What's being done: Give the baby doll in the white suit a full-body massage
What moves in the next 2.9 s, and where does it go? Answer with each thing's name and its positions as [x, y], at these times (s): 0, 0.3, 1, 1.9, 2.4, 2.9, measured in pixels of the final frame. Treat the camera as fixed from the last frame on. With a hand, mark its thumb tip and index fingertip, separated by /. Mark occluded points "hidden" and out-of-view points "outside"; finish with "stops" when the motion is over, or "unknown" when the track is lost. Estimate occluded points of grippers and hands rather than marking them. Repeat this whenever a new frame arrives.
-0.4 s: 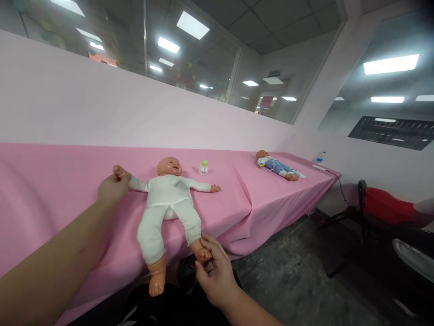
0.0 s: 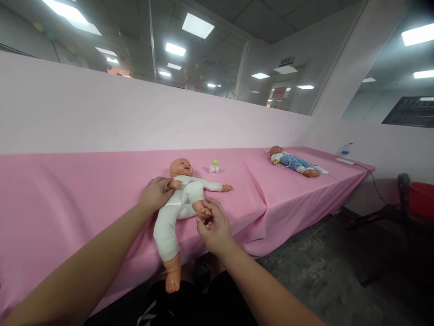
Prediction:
left hand: [174, 188]/[175, 182] [171, 186]/[170, 181] [170, 184]/[166, 184] [148, 177]/[146, 181] [139, 184]/[130, 179] [139, 185]/[133, 180]
right hand: [201, 220]/[202, 202] [199, 219]/[200, 201] [209, 237]/[207, 217] unknown

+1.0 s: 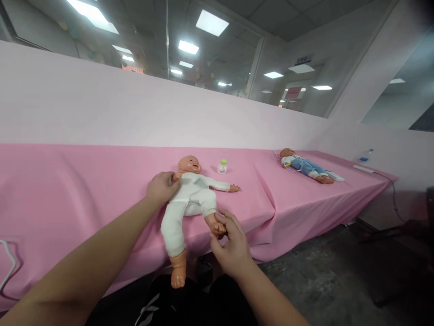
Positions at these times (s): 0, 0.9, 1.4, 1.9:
left hand: [179, 181]/[176, 180] [159, 172]/[157, 176] [150, 178]/[142, 173] [150, 179]/[145, 174]

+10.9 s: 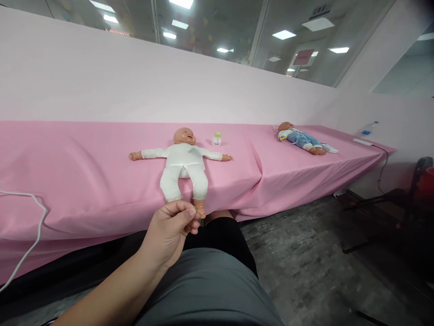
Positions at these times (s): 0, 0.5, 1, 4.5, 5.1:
left hand: [202, 208]/[195, 214] [200, 208]/[194, 211] [174, 194]/[174, 192] [175, 150]/[169, 158] [174, 153]/[172, 161]

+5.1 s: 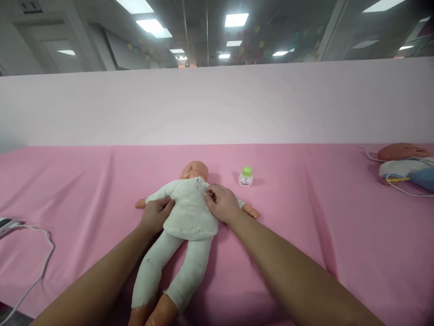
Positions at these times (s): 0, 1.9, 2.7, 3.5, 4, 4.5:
baby doll in white suit: [191, 218] [177, 203] [177, 207] [179, 212] [180, 212] [177, 217]
left hand: [178, 201]/[175, 211] [169, 214]/[176, 212] [166, 207]/[175, 195] [171, 205]/[177, 188] [173, 210]/[176, 186] [170, 197]/[173, 193]
right hand: [207, 195]/[207, 195] [175, 219]/[181, 216] [180, 208]/[179, 199] [184, 204]/[184, 192] [185, 208]/[187, 187] [181, 203]/[186, 188]

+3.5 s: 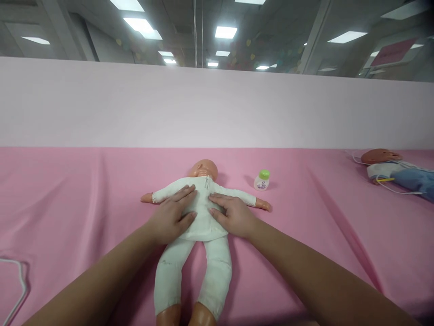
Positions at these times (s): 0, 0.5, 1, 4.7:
baby doll in white suit: [202, 219] [203, 220] [200, 225] [197, 227]
left hand: [195, 212]/[197, 193] [197, 218]/[197, 190] [196, 203]/[193, 198] [169, 196]/[172, 174]
right hand: [211, 210]/[207, 197] [212, 215]/[208, 190] [208, 209]/[208, 192] [258, 182]/[246, 157]

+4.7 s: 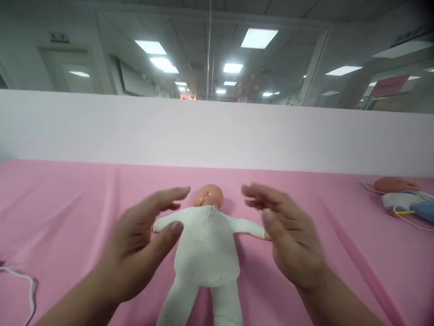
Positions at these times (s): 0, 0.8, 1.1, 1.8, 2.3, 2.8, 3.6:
baby doll in white suit: [207, 256] [203, 250] [202, 245] [207, 257] [210, 250] [210, 250] [212, 242]
left hand: [183, 223]/[186, 202] [176, 222]/[172, 235] [178, 225]/[166, 237] [185, 227]/[175, 242] [190, 227]/[183, 242] [191, 226]/[184, 240] [197, 235]/[192, 240]
right hand: [263, 216]/[253, 193] [226, 230]/[234, 240] [223, 231]/[230, 241] [226, 233]/[235, 242] [228, 231]/[232, 231] [229, 231]/[232, 227] [229, 228]/[229, 218]

